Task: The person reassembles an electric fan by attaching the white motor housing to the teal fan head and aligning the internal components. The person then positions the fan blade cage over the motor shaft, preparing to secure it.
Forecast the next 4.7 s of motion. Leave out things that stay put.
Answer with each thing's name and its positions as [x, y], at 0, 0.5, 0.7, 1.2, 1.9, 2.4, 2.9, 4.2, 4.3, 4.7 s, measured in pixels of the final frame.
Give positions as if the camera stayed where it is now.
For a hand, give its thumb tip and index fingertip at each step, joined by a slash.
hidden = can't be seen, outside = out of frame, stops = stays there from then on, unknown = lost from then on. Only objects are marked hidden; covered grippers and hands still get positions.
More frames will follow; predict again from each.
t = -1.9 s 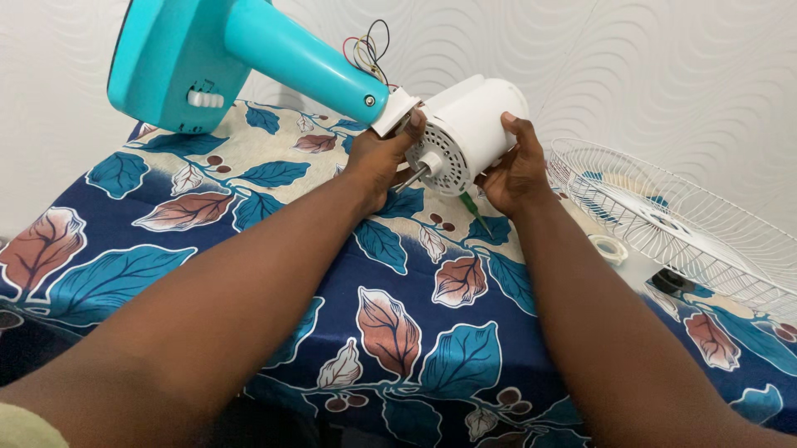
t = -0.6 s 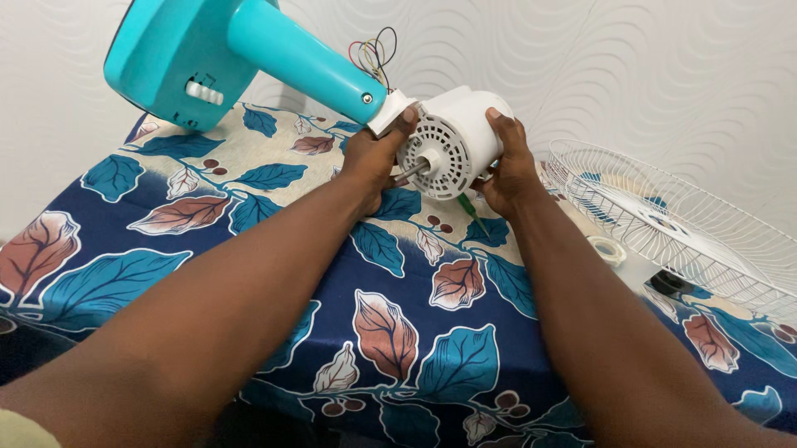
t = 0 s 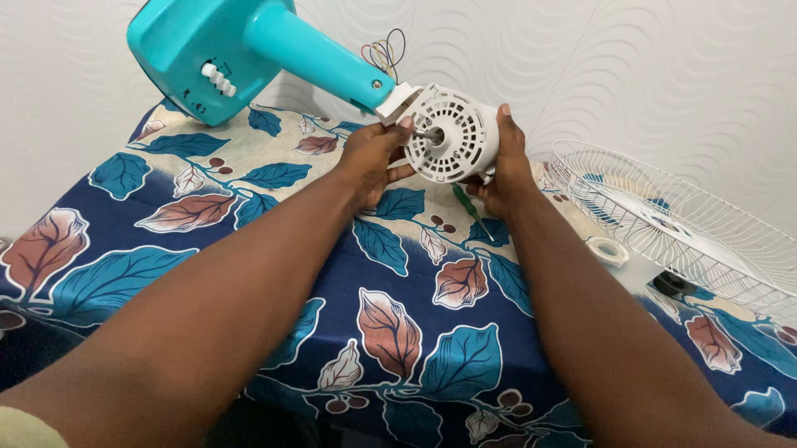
teal fan body with white motor housing: [330, 66] [335, 72] [338, 74] [337, 81] [336, 83] [344, 81] stops
left hand: [411, 121]/[418, 125] [411, 125]/[413, 137] [413, 131]/[413, 141] [456, 138]/[441, 146] [456, 140]/[422, 147] [429, 158]/[428, 143] [437, 159]/[432, 144] [447, 165]/[442, 146] [447, 168]/[441, 145] [443, 166]/[435, 136]
right hand: [509, 105]/[476, 123] [499, 109]/[457, 144] [499, 110]/[472, 129] [487, 111]/[474, 135] [484, 113]/[463, 145] [498, 112]/[472, 138] [501, 112]/[471, 142] [504, 116]/[471, 146] [503, 116]/[471, 143] [504, 115]/[471, 140]

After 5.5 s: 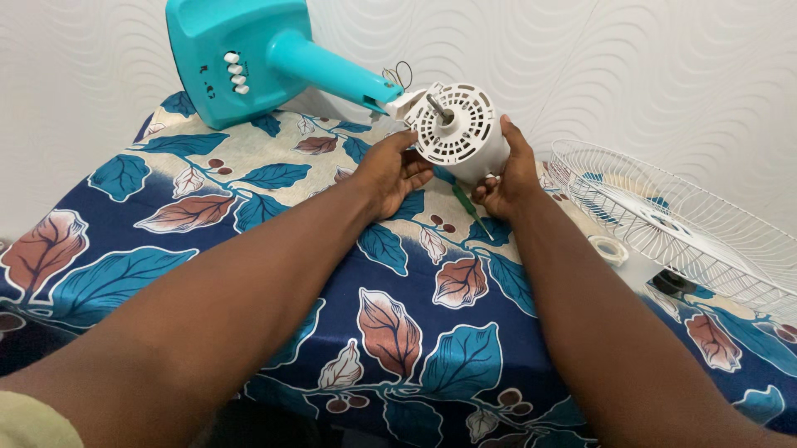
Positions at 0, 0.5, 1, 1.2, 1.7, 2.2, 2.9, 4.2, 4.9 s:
teal fan body with white motor housing: [342, 77] [345, 73] [344, 71] [339, 64] [337, 64] [329, 68] [333, 76] [357, 58] [353, 63]
left hand: [412, 134]/[426, 139] [418, 130]/[429, 136] [415, 126]/[421, 125] [415, 123]/[419, 120] [414, 120]/[423, 122] [426, 115]/[426, 118] [328, 87]/[336, 105] [367, 68]/[374, 62] [361, 68]/[362, 66]
right hand: [511, 116]/[469, 140] [518, 118]/[473, 139] [515, 124]/[472, 137] [511, 123]/[469, 141] [512, 122]/[470, 149] [505, 124]/[460, 130] [502, 116]/[476, 147] [510, 127]/[491, 151] [512, 126]/[496, 154]

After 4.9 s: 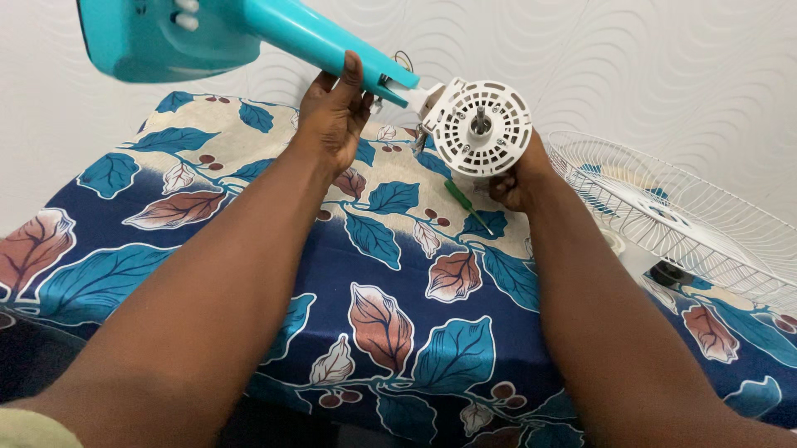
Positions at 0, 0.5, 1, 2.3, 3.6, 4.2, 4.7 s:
teal fan body with white motor housing: [345, 55] [337, 57] [326, 82] [332, 104] [332, 87] [349, 104] [370, 46]
left hand: [353, 59]/[355, 58] [341, 51]/[348, 61] [339, 62]/[350, 76] [350, 73]/[361, 103] [340, 52]/[353, 108] [349, 64]/[366, 119] [382, 17]/[368, 56]
right hand: [508, 119]/[493, 147] [493, 119]/[480, 152] [496, 104]/[481, 143] [514, 115]/[496, 134] [475, 128]/[476, 108] [441, 177]/[442, 145] [476, 75]/[470, 100]

